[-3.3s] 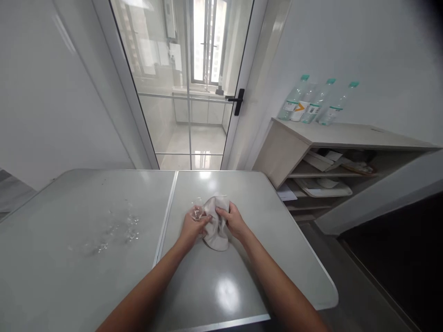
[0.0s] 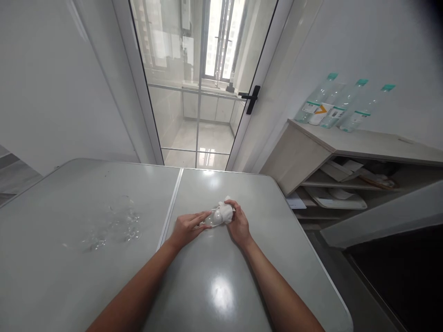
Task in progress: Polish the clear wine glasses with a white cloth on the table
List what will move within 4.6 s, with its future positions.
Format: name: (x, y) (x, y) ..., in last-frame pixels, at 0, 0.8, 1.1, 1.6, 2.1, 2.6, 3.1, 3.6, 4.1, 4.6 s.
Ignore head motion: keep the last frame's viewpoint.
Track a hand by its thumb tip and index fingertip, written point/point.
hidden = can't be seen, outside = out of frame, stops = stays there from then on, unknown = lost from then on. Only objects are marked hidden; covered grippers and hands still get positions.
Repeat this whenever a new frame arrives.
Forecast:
white cloth: (224, 213) (225, 212) (218, 216) (219, 214) (223, 209) (225, 209) (225, 210) (220, 214) (223, 211) (236, 205)
left hand: (208, 225)/(211, 213) (210, 225)/(211, 211) (210, 226)/(212, 214) (211, 227)/(212, 213) (206, 220)/(208, 212) (209, 221)/(208, 215) (209, 224)/(208, 220) stops
right hand: (239, 204)/(226, 202) (237, 207)/(230, 210) (229, 211)/(222, 216) (223, 217)/(222, 217) (230, 208)/(229, 213) (235, 206)/(233, 212) (231, 208)/(232, 216) (226, 212)/(228, 220) (227, 214)/(230, 219) (242, 204)/(240, 198)

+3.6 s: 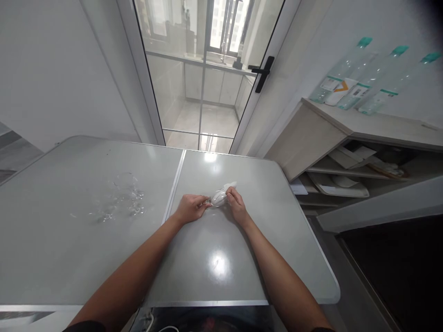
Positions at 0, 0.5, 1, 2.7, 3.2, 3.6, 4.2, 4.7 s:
white cloth: (222, 195) (225, 192) (239, 187) (221, 188) (212, 195) (218, 193) (211, 201) (219, 201)
clear wine glass: (216, 199) (215, 199) (215, 195) (207, 190) (214, 201) (216, 199) (214, 196) (218, 191)
left hand: (210, 204)/(209, 202) (210, 205)/(209, 203) (210, 203)/(209, 200) (204, 193)/(202, 195) (210, 210)/(211, 210) (209, 202)/(208, 201) (205, 203)/(206, 208) (210, 201)/(211, 203)
right hand: (228, 193)/(229, 200) (229, 194)/(231, 200) (244, 185)/(243, 181) (217, 202)/(215, 200) (216, 200)/(214, 205) (233, 189)/(220, 188) (209, 204)/(212, 194) (218, 196)/(216, 194)

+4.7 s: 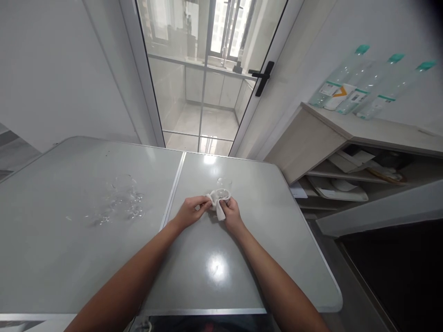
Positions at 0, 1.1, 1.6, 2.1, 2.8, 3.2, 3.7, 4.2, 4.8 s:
white cloth: (219, 204) (206, 226) (213, 210) (217, 202) (215, 219) (228, 213) (213, 202) (227, 220) (211, 216)
clear wine glass: (219, 194) (202, 202) (206, 197) (207, 201) (207, 215) (209, 217) (210, 210) (216, 213) (214, 204)
left hand: (210, 204)/(211, 206) (203, 200)/(202, 197) (208, 202)/(209, 190) (207, 200)/(214, 193) (215, 216)/(215, 220) (209, 219)/(209, 202) (210, 213)/(210, 208) (213, 220)/(210, 215) (210, 208)/(202, 209)
right hand: (219, 199)/(216, 197) (206, 212)/(207, 216) (217, 200)/(211, 206) (213, 213)/(209, 198) (219, 209)/(213, 202) (228, 198)/(223, 204) (212, 214)/(207, 205) (229, 196)/(226, 206) (217, 208)/(221, 190)

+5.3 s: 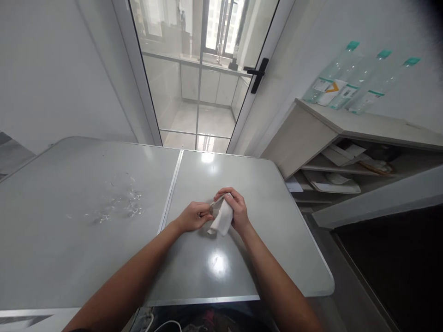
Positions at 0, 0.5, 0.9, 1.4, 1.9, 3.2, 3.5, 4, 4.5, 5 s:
white cloth: (222, 218) (222, 211) (216, 192) (218, 210) (219, 213) (205, 222) (205, 211) (213, 197) (225, 194) (223, 198)
clear wine glass: (215, 208) (212, 197) (209, 194) (211, 204) (208, 196) (199, 193) (199, 194) (196, 193) (206, 200) (207, 200)
left hand: (212, 216)/(200, 217) (210, 203)/(196, 208) (207, 199)/(195, 207) (210, 212)/(205, 216) (213, 205)/(202, 194) (200, 197)/(204, 186) (205, 200)/(203, 185) (205, 203)/(196, 183) (214, 207)/(208, 192) (214, 208)/(212, 193)
right hand: (223, 196)/(218, 194) (225, 193)/(218, 192) (216, 203)/(218, 186) (218, 194)/(214, 200) (208, 201)/(204, 191) (202, 207)/(203, 211) (211, 199)/(209, 205) (215, 192)/(210, 192) (224, 192)/(225, 195) (224, 191)/(224, 191)

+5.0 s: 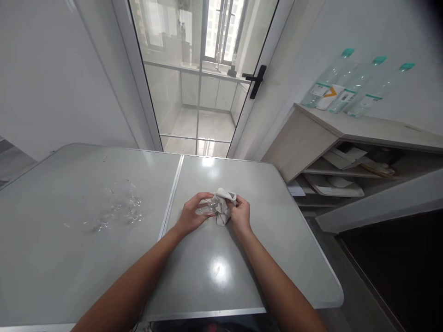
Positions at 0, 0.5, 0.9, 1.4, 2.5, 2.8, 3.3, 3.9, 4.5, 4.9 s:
white cloth: (224, 204) (219, 203) (215, 218) (230, 198) (210, 217) (209, 219) (226, 215) (237, 212) (222, 216) (225, 213)
clear wine glass: (208, 207) (206, 202) (204, 204) (202, 198) (203, 198) (205, 197) (236, 190) (247, 188) (253, 191) (253, 191)
left hand: (216, 215)/(213, 198) (213, 211)/(208, 193) (207, 211)/(207, 191) (205, 206)/(197, 188) (209, 204)/(201, 186) (209, 203)/(201, 184) (203, 197)/(202, 192) (175, 212)/(175, 215) (149, 223)/(130, 216) (143, 216)/(131, 213)
right hand: (226, 197)/(225, 197) (222, 204)/(216, 195) (216, 208)/(214, 215) (239, 193)/(233, 189) (217, 224)/(203, 208) (215, 225)/(200, 209) (233, 214)/(232, 198) (242, 210)/(242, 202) (225, 201)/(223, 206) (236, 195)/(226, 199)

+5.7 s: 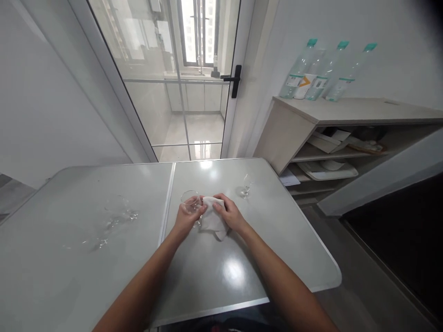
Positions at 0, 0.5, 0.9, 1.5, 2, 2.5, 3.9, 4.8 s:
white cloth: (213, 216) (205, 211) (216, 199) (213, 213) (214, 214) (215, 214) (212, 213) (213, 222)
clear wine glass: (192, 205) (178, 198) (202, 210) (204, 213) (205, 213) (209, 215) (208, 208) (208, 215)
left hand: (205, 205)/(203, 198) (191, 199)/(183, 194) (205, 215)/(199, 202) (207, 219)/(202, 206) (208, 219)/(204, 204) (210, 221)/(207, 206) (206, 216)/(203, 202) (206, 222)/(206, 209)
right hand: (215, 205)/(212, 204) (216, 212)/(216, 210) (222, 200)/(225, 195) (218, 206)/(209, 200) (216, 208)/(211, 201) (217, 206)/(209, 200) (214, 212)/(214, 189) (213, 225)/(206, 203)

